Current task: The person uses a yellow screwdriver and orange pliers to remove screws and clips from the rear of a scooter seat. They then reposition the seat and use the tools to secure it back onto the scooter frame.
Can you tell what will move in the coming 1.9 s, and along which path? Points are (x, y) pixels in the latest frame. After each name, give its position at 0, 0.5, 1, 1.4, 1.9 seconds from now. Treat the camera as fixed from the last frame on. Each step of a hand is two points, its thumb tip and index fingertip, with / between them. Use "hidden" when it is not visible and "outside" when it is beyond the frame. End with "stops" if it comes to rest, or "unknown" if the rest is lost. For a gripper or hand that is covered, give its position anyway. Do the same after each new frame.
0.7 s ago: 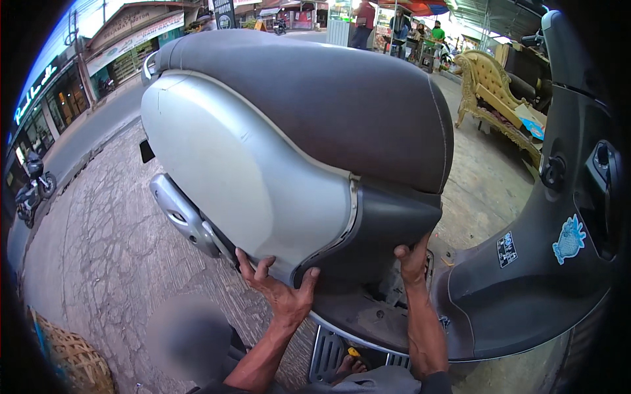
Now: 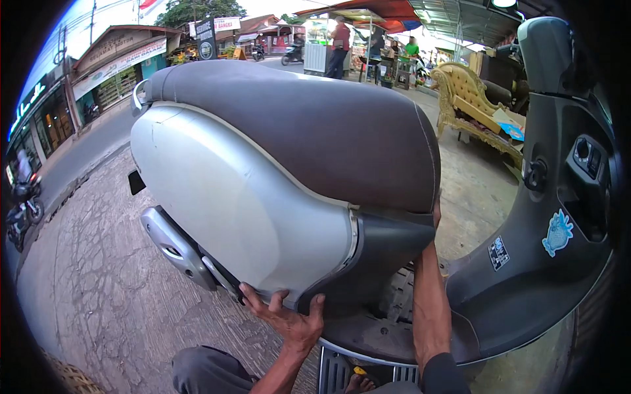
dark gray plastic scooter cover panel: (381, 254) (363, 247) (391, 237) (423, 231) (431, 223)
left hand: (316, 295)/(280, 290) (327, 284)/(293, 274) (363, 265)/(355, 242) (389, 258)/(378, 242) (395, 252)/(365, 239)
right hand: (444, 190)/(413, 180) (428, 197)/(402, 189) (435, 190)/(411, 179) (435, 196)/(416, 189) (445, 215)/(432, 208)

